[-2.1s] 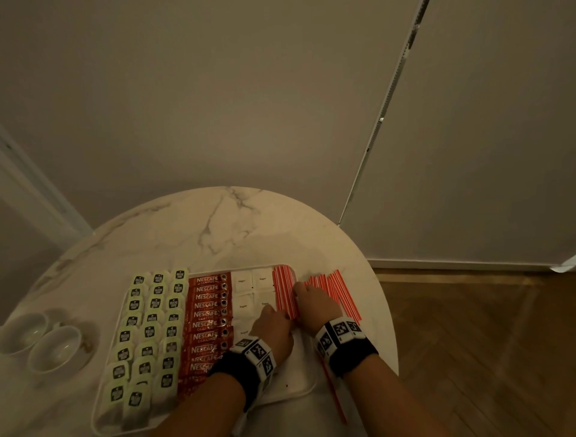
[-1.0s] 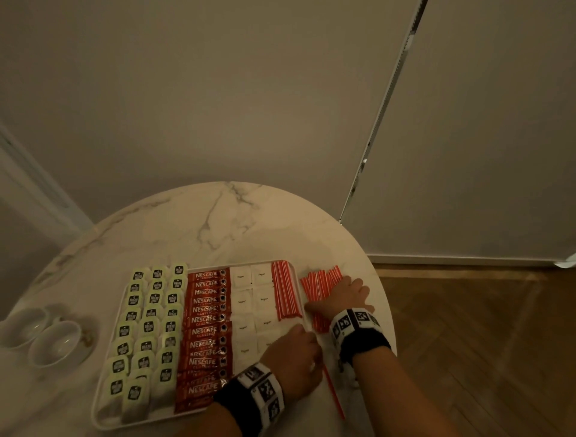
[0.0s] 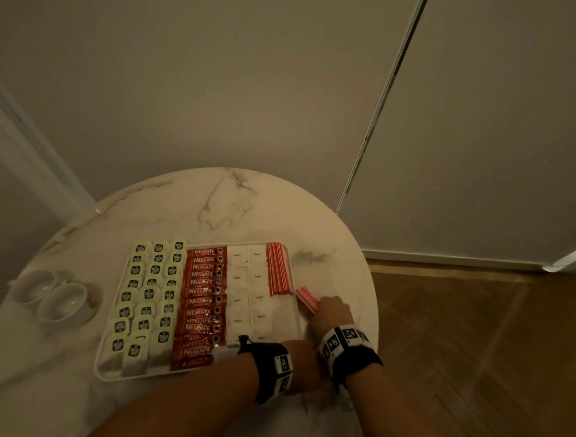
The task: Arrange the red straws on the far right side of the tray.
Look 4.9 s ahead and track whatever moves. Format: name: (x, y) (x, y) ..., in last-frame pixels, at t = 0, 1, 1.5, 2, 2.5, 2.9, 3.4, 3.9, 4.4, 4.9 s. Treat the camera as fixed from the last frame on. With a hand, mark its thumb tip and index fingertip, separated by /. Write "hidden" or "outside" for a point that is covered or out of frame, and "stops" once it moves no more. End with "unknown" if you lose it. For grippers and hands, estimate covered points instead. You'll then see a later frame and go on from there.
bunch of red straws: (311, 303) (275, 329) (278, 371) (288, 317) (284, 307) (286, 314) (289, 325) stops
single red straw: hidden hidden hidden hidden hidden hidden (306, 318) (310, 313) (304, 314) (303, 289)
left hand: (308, 389)/(324, 381) (288, 331)/(281, 324) (294, 381)/(289, 369) (287, 299)/(272, 283) (280, 318)/(289, 309) (272, 320)/(284, 305) (284, 364)/(285, 329) (292, 353)/(294, 322) (298, 354)/(286, 307) (287, 338)/(282, 307)
right hand: (304, 315)/(317, 312) (264, 349)/(268, 336) (270, 368)/(270, 350) (282, 337)/(293, 305) (285, 321)/(297, 311) (279, 326)/(295, 317) (315, 325)/(316, 320) (323, 323)/(325, 324) (315, 317)/(319, 314) (303, 296)/(306, 307)

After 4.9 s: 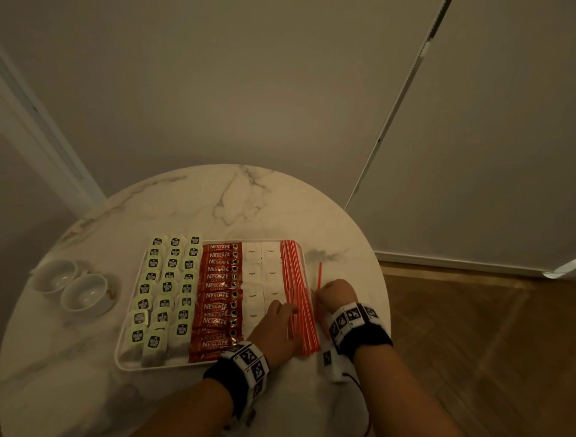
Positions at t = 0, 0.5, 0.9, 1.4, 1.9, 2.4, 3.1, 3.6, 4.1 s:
single red straw: hidden (324, 305) (324, 305) (321, 304) (308, 259) hidden hidden hidden hidden
left hand: (305, 333)/(299, 303) (283, 280)/(284, 270) (284, 282)/(288, 273) (291, 302)/(291, 303) (294, 310)/(293, 312) (291, 311)/(290, 313) (305, 344)/(297, 315) (314, 344)/(303, 313) (313, 339)/(307, 317)
right hand: (318, 293)/(321, 304) (299, 258)/(304, 265) (329, 286)/(333, 285) (324, 311)/(330, 307) (310, 274)/(313, 283) (300, 262)/(305, 265) (301, 354)/(317, 304) (302, 342)/(309, 303) (299, 351)/(307, 301)

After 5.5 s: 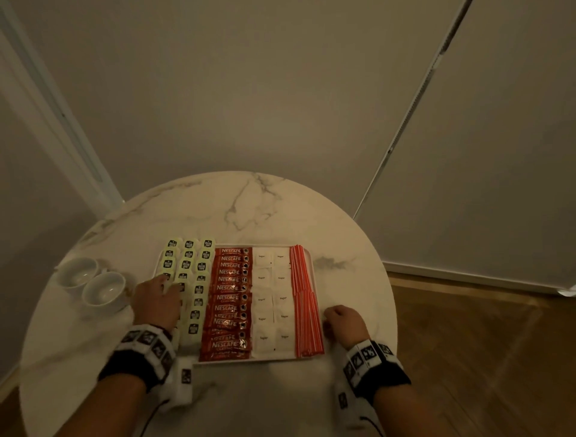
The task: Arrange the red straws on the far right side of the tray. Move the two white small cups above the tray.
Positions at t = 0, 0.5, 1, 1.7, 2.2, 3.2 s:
white tray of sachets: (229, 302) (230, 306) (229, 343) (235, 346) stops
small white cup: (77, 274) (77, 274) (77, 274) (77, 274) (86, 273) (221, 247)
small white cup: (104, 291) (104, 291) (104, 291) (104, 291) (100, 290) (247, 247)
left hand: (174, 282)/(170, 283) (142, 309)/(146, 309) (127, 347)/(130, 348) (70, 290)/(61, 285) (98, 283)/(76, 249) (226, 263)/(218, 238)
right hand: (325, 313)/(322, 323) (322, 321)/(314, 321) (330, 362)/(322, 362) (177, 287)/(190, 264) (91, 314)/(118, 273) (250, 264)/(242, 238)

